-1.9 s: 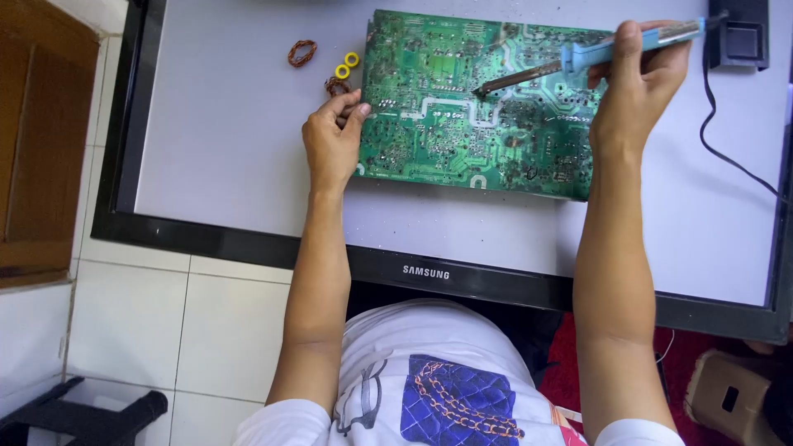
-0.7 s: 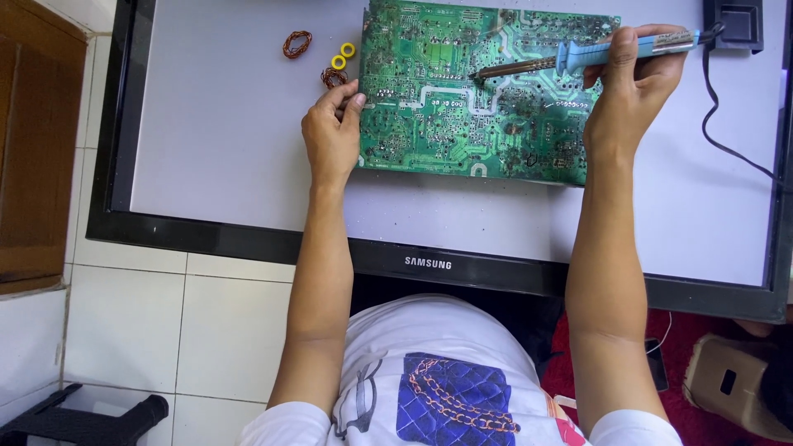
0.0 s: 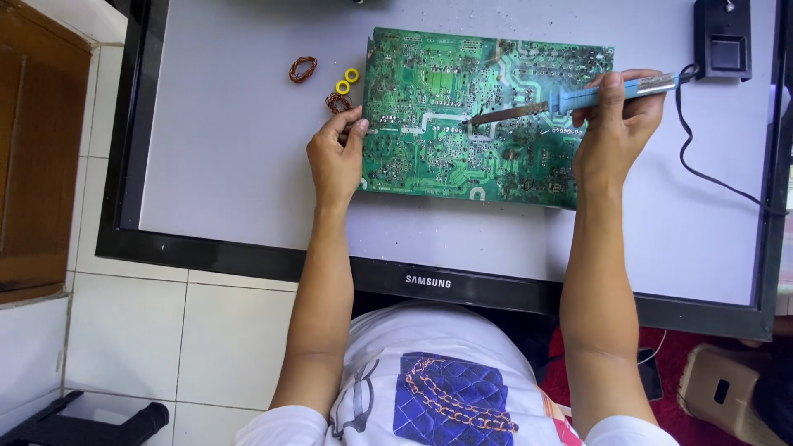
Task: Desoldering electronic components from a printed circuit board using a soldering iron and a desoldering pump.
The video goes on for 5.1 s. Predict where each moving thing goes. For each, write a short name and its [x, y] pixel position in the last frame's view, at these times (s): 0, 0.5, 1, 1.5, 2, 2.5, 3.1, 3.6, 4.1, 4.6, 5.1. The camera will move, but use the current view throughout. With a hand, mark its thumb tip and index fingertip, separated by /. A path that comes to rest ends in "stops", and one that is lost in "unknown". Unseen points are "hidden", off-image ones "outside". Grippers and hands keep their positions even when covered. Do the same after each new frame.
right hand: [616, 72]/[619, 83] [610, 87]/[614, 92] [611, 80]/[617, 87] [616, 80]/[618, 89] [606, 77]/[611, 87] [605, 74]/[610, 69] [608, 77]/[615, 82] [606, 79]/[617, 79] [609, 85]/[622, 76] [615, 83]/[624, 81] [600, 84]/[602, 91]

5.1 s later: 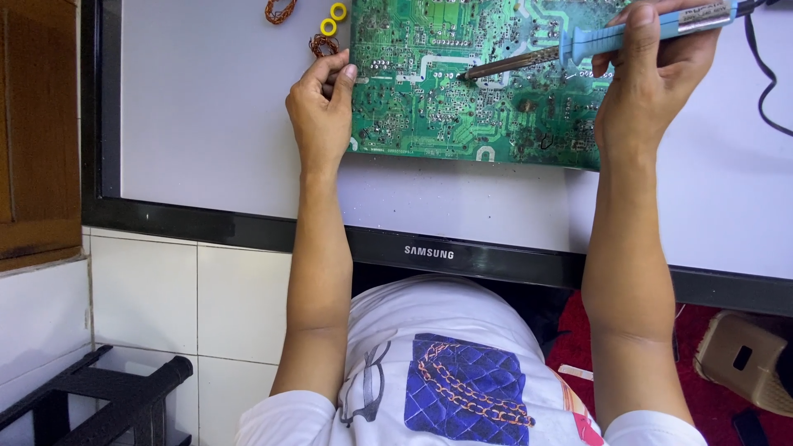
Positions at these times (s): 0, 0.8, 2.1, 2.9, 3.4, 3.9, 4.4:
light blue soldering iron: [589, 43] [586, 49] [568, 63] [589, 44] [591, 40] [583, 40] [606, 39]
right hand: [646, 7]/[647, 17] [641, 20]/[647, 22] [597, 38]/[616, 37] [649, 14]/[654, 26] [625, 8]/[629, 20] [613, 29]/[632, 13] outside/[671, 13]

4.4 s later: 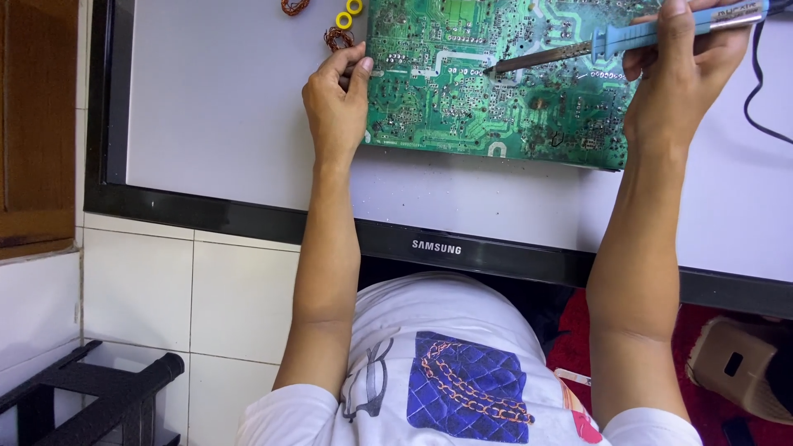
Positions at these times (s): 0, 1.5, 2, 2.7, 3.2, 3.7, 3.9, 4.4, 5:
light blue soldering iron: [619, 40] [604, 47] [606, 43] [596, 63] [608, 48] [615, 49] [601, 53] stops
right hand: outside/[684, 16] [650, 10]/[667, 24] [667, 8]/[673, 24] [630, 57]/[668, 35] [663, 15]/[688, 21] [677, 7]/[693, 21] [657, 14]/[677, 23] stops

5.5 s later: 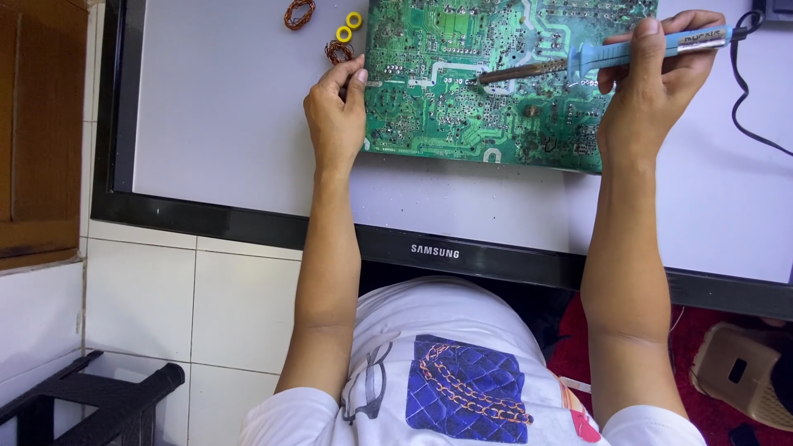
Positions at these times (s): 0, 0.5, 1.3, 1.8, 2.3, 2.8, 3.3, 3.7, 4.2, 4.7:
light blue soldering iron: [596, 57] [596, 57] [597, 60] [603, 56] [605, 54] [606, 54] [619, 52] [610, 66] [553, 66] [506, 43]
left hand: [360, 74]/[364, 59] [355, 80]/[361, 58] [428, 309]/[456, 304] [423, 270]/[408, 257] [419, 263]/[413, 254] [425, 262]/[425, 257] [435, 306]/[450, 291] [424, 260]/[438, 250] [520, 94]/[528, 13] [495, 60]/[495, 19]
right hand: [652, 20]/[669, 31] [652, 20]/[668, 32] [651, 24]/[668, 35] [661, 20]/[681, 27] [661, 17]/[679, 28] [665, 15]/[680, 29] [682, 20]/[698, 32] [669, 35]/[687, 48] [556, 69]/[591, 49] [480, 53]/[512, 9]

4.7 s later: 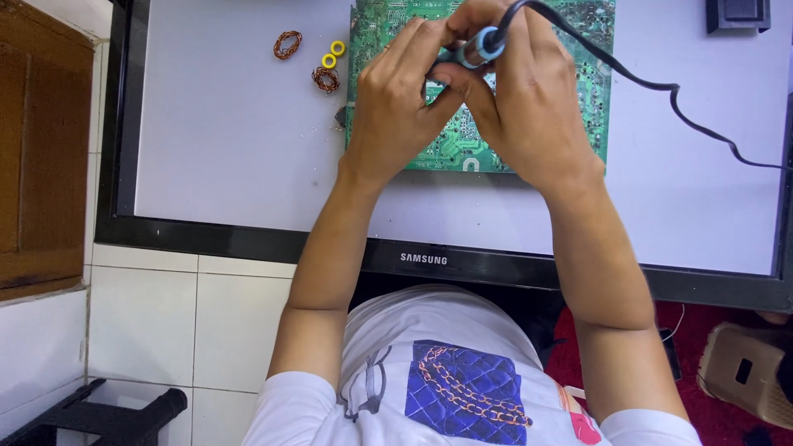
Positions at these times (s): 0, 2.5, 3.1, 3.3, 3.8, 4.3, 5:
light blue soldering iron: [465, 55] hidden [565, 77] [560, 87] [529, 125] [513, 128] [429, 65]
left hand: [459, 70]/[455, 34] [339, 106]/[348, 89] [375, 132]/[382, 118] [410, 153]/[416, 142] [485, 208]/[495, 194] [524, 176]/[540, 148] [420, 58]/[415, 43]

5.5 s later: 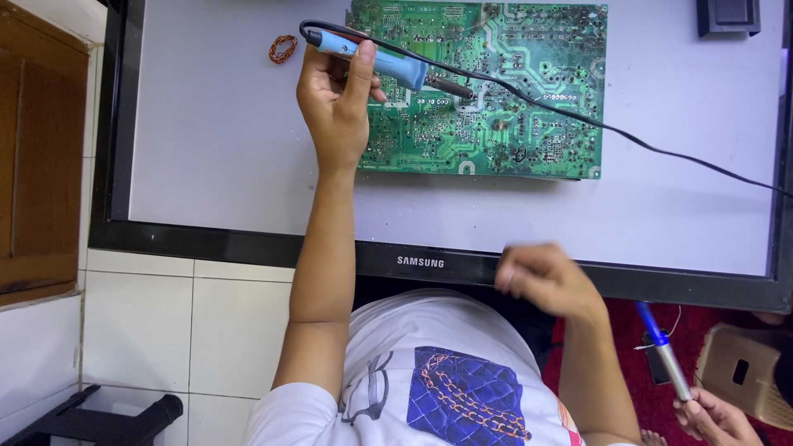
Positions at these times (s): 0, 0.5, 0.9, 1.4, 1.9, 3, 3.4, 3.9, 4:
light blue soldering iron: [399, 68] [403, 71] [405, 69] [414, 67] [483, 87] [527, 53] [566, 54] [548, 73] [554, 71]
blue and silver desoldering pump: [663, 348] [663, 348] [634, 328] [610, 301] [572, 187] [491, 101] [289, 66] [304, 67] [305, 71]
left hand: [368, 49]/[363, 51] [371, 48]/[368, 49] [372, 48]/[369, 45] [396, 69]/[388, 53] [489, 121]/[505, 92] [511, 134]/[495, 32] [348, 83]/[320, 43] [240, 66]/[320, 37] [238, 73]/[320, 71]
right hand: [504, 273]/[507, 285] [581, 329]/[605, 326] [616, 323]/[626, 335] [576, 304]/[585, 294] [512, 158]/[547, 113] [480, 125]/[542, 52] [628, 33]/[674, 22] [637, 37]/[649, 35] [648, 33]/[653, 16]

